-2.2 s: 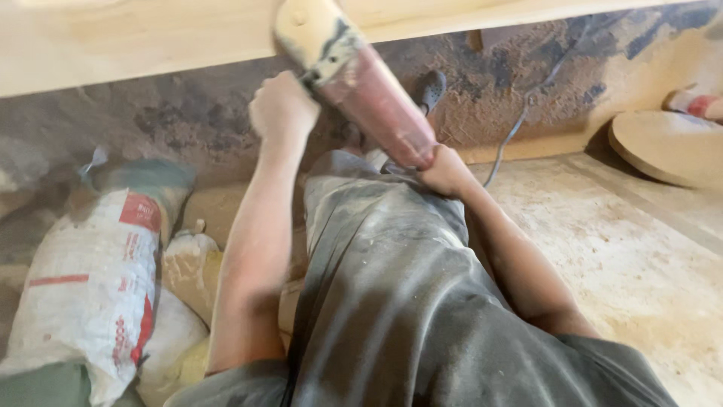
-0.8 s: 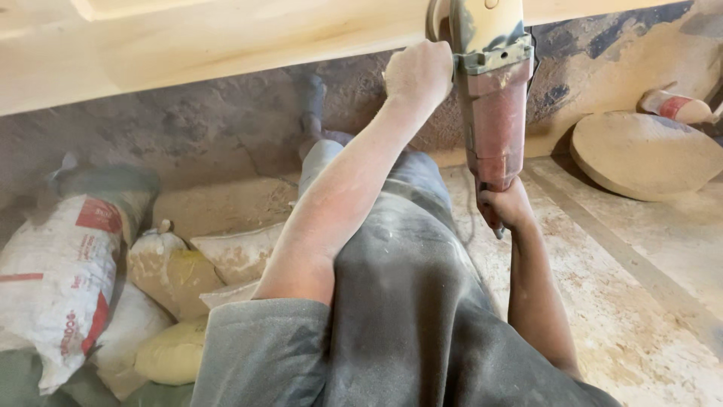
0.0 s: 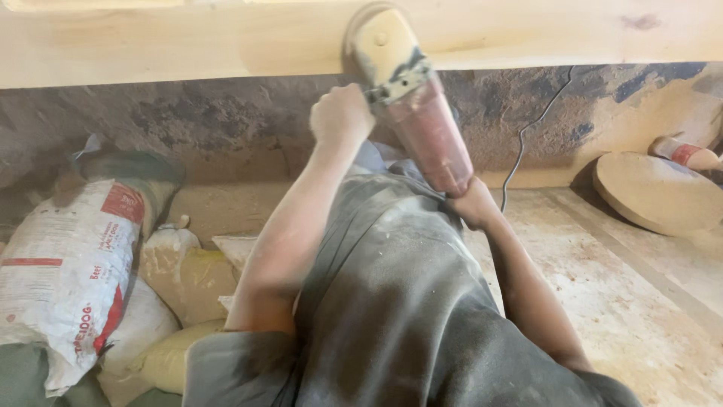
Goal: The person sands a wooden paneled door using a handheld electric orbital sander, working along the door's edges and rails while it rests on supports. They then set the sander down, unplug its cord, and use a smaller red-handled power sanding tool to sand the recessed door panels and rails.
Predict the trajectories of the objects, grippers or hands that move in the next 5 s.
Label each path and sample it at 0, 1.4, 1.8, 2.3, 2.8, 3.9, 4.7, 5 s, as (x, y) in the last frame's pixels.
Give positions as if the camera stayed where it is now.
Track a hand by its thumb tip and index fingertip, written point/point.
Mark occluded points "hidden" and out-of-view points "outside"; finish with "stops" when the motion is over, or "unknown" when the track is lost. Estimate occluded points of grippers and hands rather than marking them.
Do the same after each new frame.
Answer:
red and cream electric sander: (412, 104) (703, 116) (638, 90) (553, 84) (696, 98) outside (719, 90) outside
left hand: (358, 106)/(357, 107) (678, 76)/(673, 81) (600, 71)/(592, 72) (524, 81)/(510, 82) (686, 77)/(668, 81) outside/(716, 60) (694, 67)/(682, 71) outside
right hand: (446, 198)/(453, 189) (642, 209)/(643, 200) (610, 195)/(608, 191) (577, 181)/(577, 174) (667, 196)/(666, 193) (697, 189)/(696, 185) (679, 196)/(680, 195) (696, 196)/(698, 195)

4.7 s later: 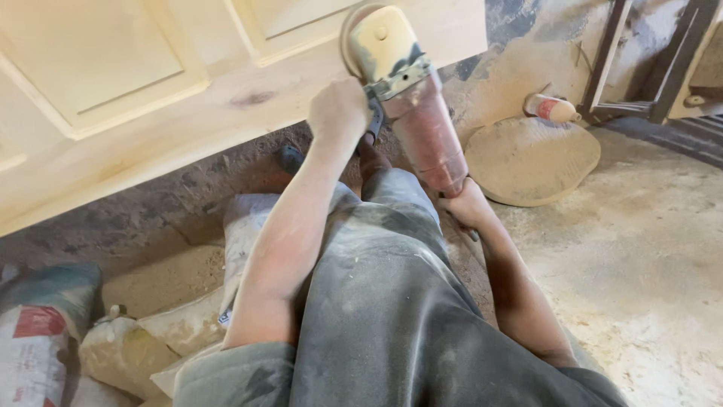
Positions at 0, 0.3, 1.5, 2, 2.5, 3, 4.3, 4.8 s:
red and cream electric sander: (412, 102) (466, 90) (353, 141) (464, 128) (485, 123) (393, 129) (396, 143) (374, 139)
left hand: (358, 100)/(356, 103) (414, 67)/(412, 75) (311, 149)/(303, 152) (420, 110)/(417, 116) (435, 99)/(436, 104) (334, 132)/(335, 132) (339, 141)/(339, 143) (315, 144)/(318, 144)
right hand: (441, 201)/(446, 198) (469, 191)/(472, 188) (407, 226)/(413, 218) (470, 218)/(473, 215) (480, 213)/(479, 205) (428, 219)/(429, 216) (420, 232)/(423, 228) (412, 225)/(410, 217)

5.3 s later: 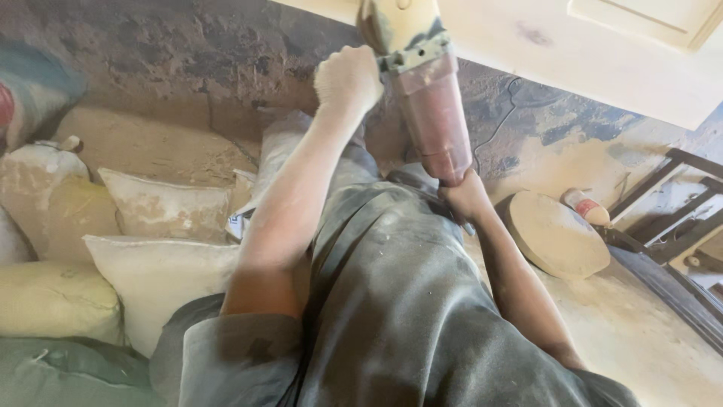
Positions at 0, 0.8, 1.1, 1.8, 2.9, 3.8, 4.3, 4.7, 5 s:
red and cream electric sander: (424, 85) (436, 63) (541, 119) (613, 202) outside outside outside outside outside
black power cord: (503, 119) (503, 119) (503, 119) (503, 119) (503, 119) (503, 119) (503, 119) outside outside
left hand: (367, 75)/(362, 78) (381, 52)/(371, 49) (495, 83)/(488, 82) (595, 164)/(586, 161) outside outside outside outside outside
right hand: (443, 189)/(449, 182) (438, 181)/(441, 181) (478, 214)/(481, 211) (502, 239)/(506, 237) (583, 259)/(586, 260) outside outside outside outside

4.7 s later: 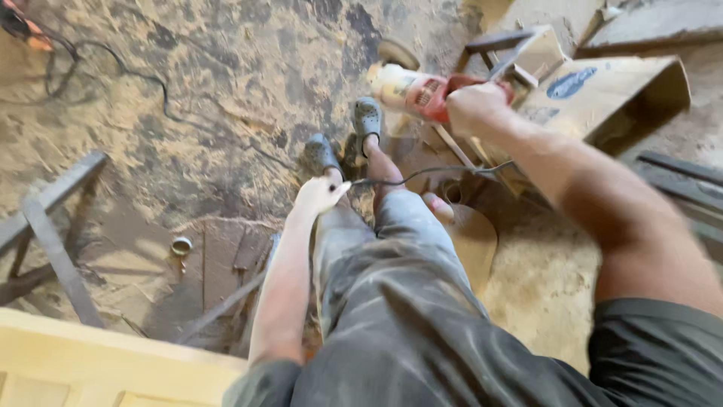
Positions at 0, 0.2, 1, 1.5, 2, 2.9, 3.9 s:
red and cream electric sander: (420, 93) (403, 91) (453, 44) (435, 46) (422, 41) (403, 24) (392, 47)
black power cord: (378, 182) (331, 204) (364, 173) (369, 162) (370, 145) (313, 121) (229, 114)
left hand: (356, 180)/(340, 189) (331, 186)/(316, 196) (364, 136)/(356, 148) (362, 123)/(356, 134) (346, 109)/(343, 121) (281, 110)/(270, 112) outside
right hand: (459, 117)/(463, 115) (435, 96)/(436, 95) (453, 24)/(454, 25) (420, 29)/(421, 29) (368, 35)/(366, 35) (289, 59)/(298, 54) outside

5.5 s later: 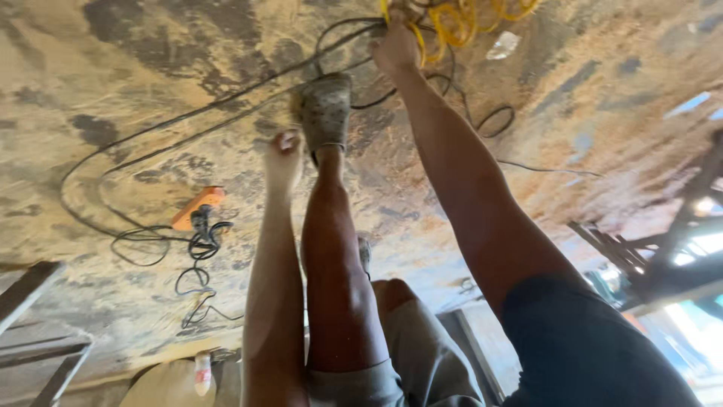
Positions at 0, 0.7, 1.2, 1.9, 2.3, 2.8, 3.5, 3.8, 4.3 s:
red air blow gun with yellow hose: hidden hidden (286, 318) outside outside outside outside outside outside
left hand: (309, 105)/(305, 103) (300, 111)/(304, 127) (285, 305)/(289, 292) outside outside outside outside outside outside

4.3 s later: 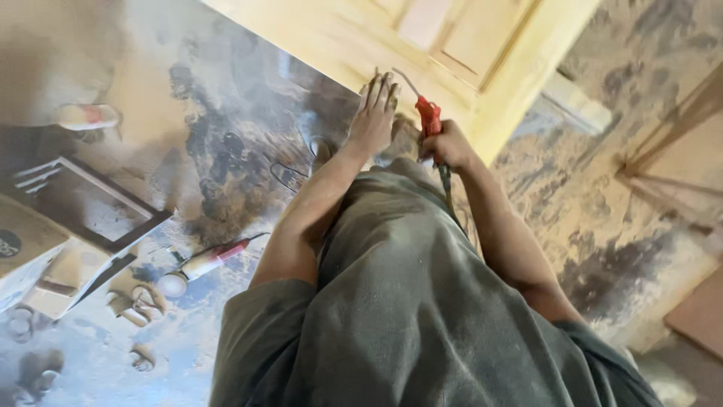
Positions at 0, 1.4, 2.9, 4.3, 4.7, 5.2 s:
red air blow gun with yellow hose: (428, 115) (353, 5) (342, 87) (371, 96) (445, 138) (461, 110)
left hand: (401, 116)/(398, 78) (291, 4)/outside (302, 20)/outside (321, 40)/outside (370, 85)/(382, 38) (425, 93)/(432, 47)
right hand: (421, 151)/(419, 148) (356, 32)/(357, 33) (343, 103)/(348, 114) (373, 122)/(378, 125) (426, 160)/(426, 160) (460, 132)/(460, 127)

